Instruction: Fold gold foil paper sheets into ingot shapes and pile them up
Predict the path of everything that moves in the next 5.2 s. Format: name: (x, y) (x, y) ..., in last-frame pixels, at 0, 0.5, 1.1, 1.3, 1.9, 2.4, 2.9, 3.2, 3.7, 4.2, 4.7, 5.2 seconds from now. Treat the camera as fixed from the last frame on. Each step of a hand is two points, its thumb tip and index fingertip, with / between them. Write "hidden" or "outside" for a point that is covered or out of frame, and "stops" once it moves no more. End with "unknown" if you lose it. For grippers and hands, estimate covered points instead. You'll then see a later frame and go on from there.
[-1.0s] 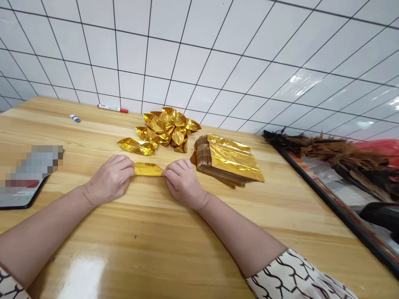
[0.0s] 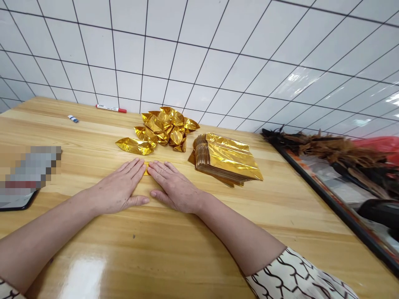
right hand: (147, 193)/(145, 168) (141, 197)/(143, 168) (140, 198)/(142, 167) (141, 197)/(142, 167) (140, 197)/(144, 168) (140, 195)/(144, 167) (139, 191)/(144, 164) (139, 187)/(145, 163) (144, 184)/(150, 163) unknown

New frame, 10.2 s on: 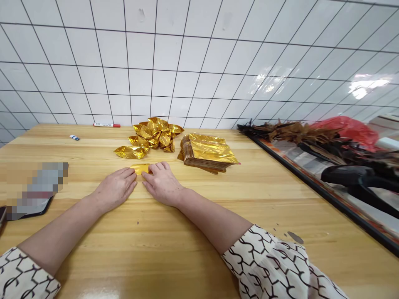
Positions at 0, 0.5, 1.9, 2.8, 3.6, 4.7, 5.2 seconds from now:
left hand: (136, 180)/(136, 182) (142, 185)/(139, 181) (144, 185)/(143, 174) (131, 178)/(129, 182) (125, 173)/(127, 175) (127, 169)/(128, 173) (127, 169)/(129, 174)
right hand: (141, 182)/(143, 177) (142, 180)/(146, 178) (140, 182)/(141, 168) (148, 177)/(152, 174) (153, 174)/(151, 171) (152, 168)/(149, 170) (152, 168)/(148, 171)

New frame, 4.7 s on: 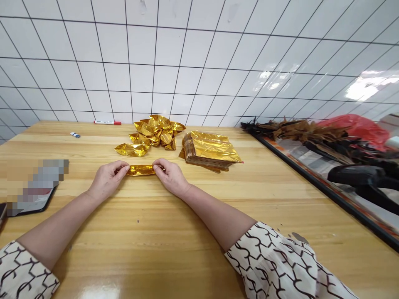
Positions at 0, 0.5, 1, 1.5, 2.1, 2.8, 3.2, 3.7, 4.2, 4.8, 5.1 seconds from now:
gold foil paper ingot: (141, 170) (141, 170) (141, 172) (140, 173) (140, 174) (140, 176) (140, 175) (139, 172) (137, 165) (143, 144) (138, 137)
left hand: (128, 167)/(129, 171) (128, 166)/(130, 171) (128, 167)/(129, 173) (128, 168)/(128, 175) (129, 168)/(128, 175) (129, 168)/(129, 175) (129, 168)/(129, 175) (129, 166)/(128, 173) (130, 161)/(128, 168) (120, 148)/(125, 160) (120, 147)/(125, 160)
right hand: (153, 166)/(150, 168) (153, 166)/(149, 169) (152, 167)/(147, 168) (151, 169)/(145, 169) (150, 171)/(144, 170) (149, 171)/(145, 169) (148, 171)/(145, 169) (149, 169)/(147, 163) (153, 169)/(146, 166) (155, 162)/(153, 149) (146, 148)/(147, 138)

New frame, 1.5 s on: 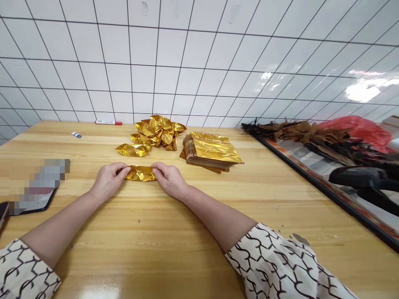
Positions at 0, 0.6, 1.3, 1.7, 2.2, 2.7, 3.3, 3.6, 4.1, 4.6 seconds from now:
gold foil paper ingot: (141, 174) (141, 174) (141, 176) (141, 176) (140, 172) (138, 165) (144, 144) (139, 137) (137, 140) (137, 140)
left hand: (129, 168)/(128, 175) (130, 168)/(129, 175) (130, 168)/(130, 175) (130, 168)/(130, 176) (130, 166)/(129, 173) (131, 161)/(129, 168) (121, 148)/(125, 160) (121, 148)/(126, 160) (125, 150)/(127, 161) (126, 152)/(126, 162)
right hand: (152, 169)/(146, 169) (150, 171)/(145, 170) (149, 171)/(146, 170) (149, 171)/(145, 169) (150, 169)/(147, 164) (154, 169)/(146, 167) (156, 162)/(154, 149) (147, 148)/(148, 138) (179, 143)/(178, 137) (196, 155)/(194, 151)

